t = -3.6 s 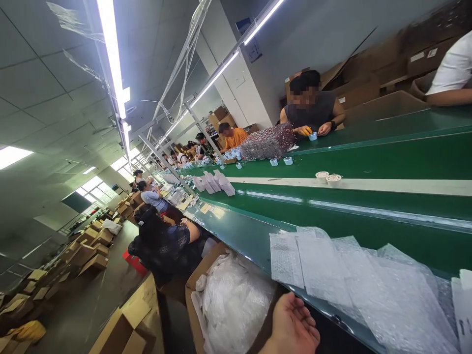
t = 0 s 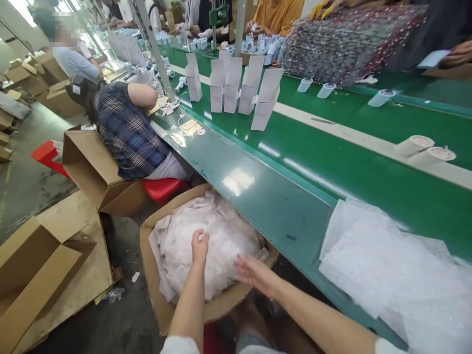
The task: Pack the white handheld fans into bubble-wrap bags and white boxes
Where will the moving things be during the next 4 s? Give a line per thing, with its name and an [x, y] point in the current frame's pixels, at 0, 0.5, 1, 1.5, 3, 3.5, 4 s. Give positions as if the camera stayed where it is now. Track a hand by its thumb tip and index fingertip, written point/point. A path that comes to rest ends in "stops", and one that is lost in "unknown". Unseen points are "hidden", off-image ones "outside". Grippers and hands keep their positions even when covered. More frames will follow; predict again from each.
small bunch of bubble-wrap bags: hidden [227, 243] [235, 280] [243, 267] outside [264, 325] outside
left hand: [210, 238]/[209, 238] [214, 275]/[217, 274] [228, 272]/[231, 275] [217, 219]/[220, 216] [242, 340]/[242, 328] [210, 300]/[210, 302] [196, 305]/[196, 297]
right hand: [240, 255]/[233, 257] [237, 233]/[239, 235] [243, 274]/[241, 257] [249, 256]/[249, 260] outside/[290, 334] [260, 291]/[251, 278] [264, 314]/[260, 300]

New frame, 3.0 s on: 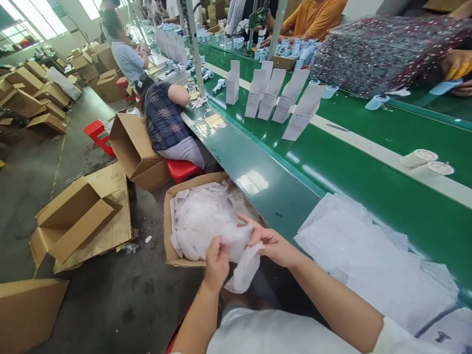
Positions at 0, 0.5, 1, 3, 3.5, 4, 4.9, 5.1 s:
small bunch of bubble-wrap bags: [243, 260] [241, 239] [246, 262] [270, 222] [257, 216] [257, 235] [256, 276] [272, 278]
left hand: [227, 245]/[228, 244] [209, 242]/[209, 244] [199, 242]/[200, 238] [269, 232]/[263, 221] [252, 224]/[245, 216] [234, 228]/[225, 225] [208, 209]/[206, 206] [234, 211]/[231, 206]
right hand: [255, 245]/[256, 243] [243, 222]/[239, 217] [243, 238]/[243, 236] unknown

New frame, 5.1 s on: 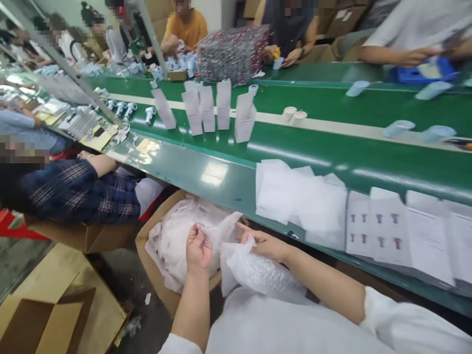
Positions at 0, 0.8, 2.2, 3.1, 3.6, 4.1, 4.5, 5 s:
stack of bubble-wrap bags: [301, 200] [301, 200] [301, 200] [301, 200] [301, 200] [283, 195] [287, 199] [290, 198]
small bunch of bubble-wrap bags: [258, 271] [373, 283] [291, 269] [447, 318] [340, 207] [278, 179] hidden hidden
left hand: [202, 231]/[197, 226] [322, 216]/[310, 202] unknown
right hand: [249, 252]/[245, 246] [373, 261]/[358, 248] [285, 248]/[273, 242] [463, 295]/[450, 291] [362, 185]/[369, 169] [304, 181]/[313, 173] [305, 190]/[314, 178] [312, 186]/[319, 175]

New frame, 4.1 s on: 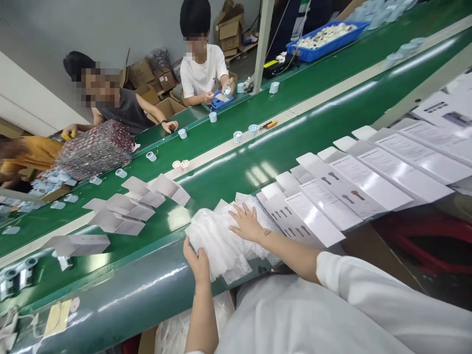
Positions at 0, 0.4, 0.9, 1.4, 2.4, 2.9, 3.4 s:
stack of bubble-wrap bags: [230, 241] [235, 238] [237, 237] [236, 239] [239, 237] [244, 238] [228, 245]
left hand: [204, 247]/[192, 237] [223, 240]/[210, 230] [214, 240]/[202, 232] [222, 254]/[207, 239] unknown
right hand: [230, 227]/[229, 212] [236, 233]/[233, 215] [237, 226]/[234, 210] [212, 216]/[203, 208] [240, 227]/[251, 209] unknown

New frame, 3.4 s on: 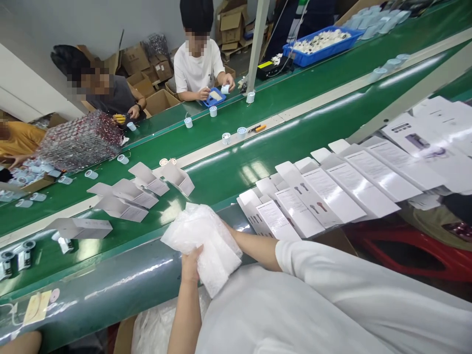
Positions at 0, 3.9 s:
left hand: [200, 244]/[196, 238] [243, 264]/[240, 260]
right hand: [205, 218]/[202, 224] [233, 226]/[222, 212]

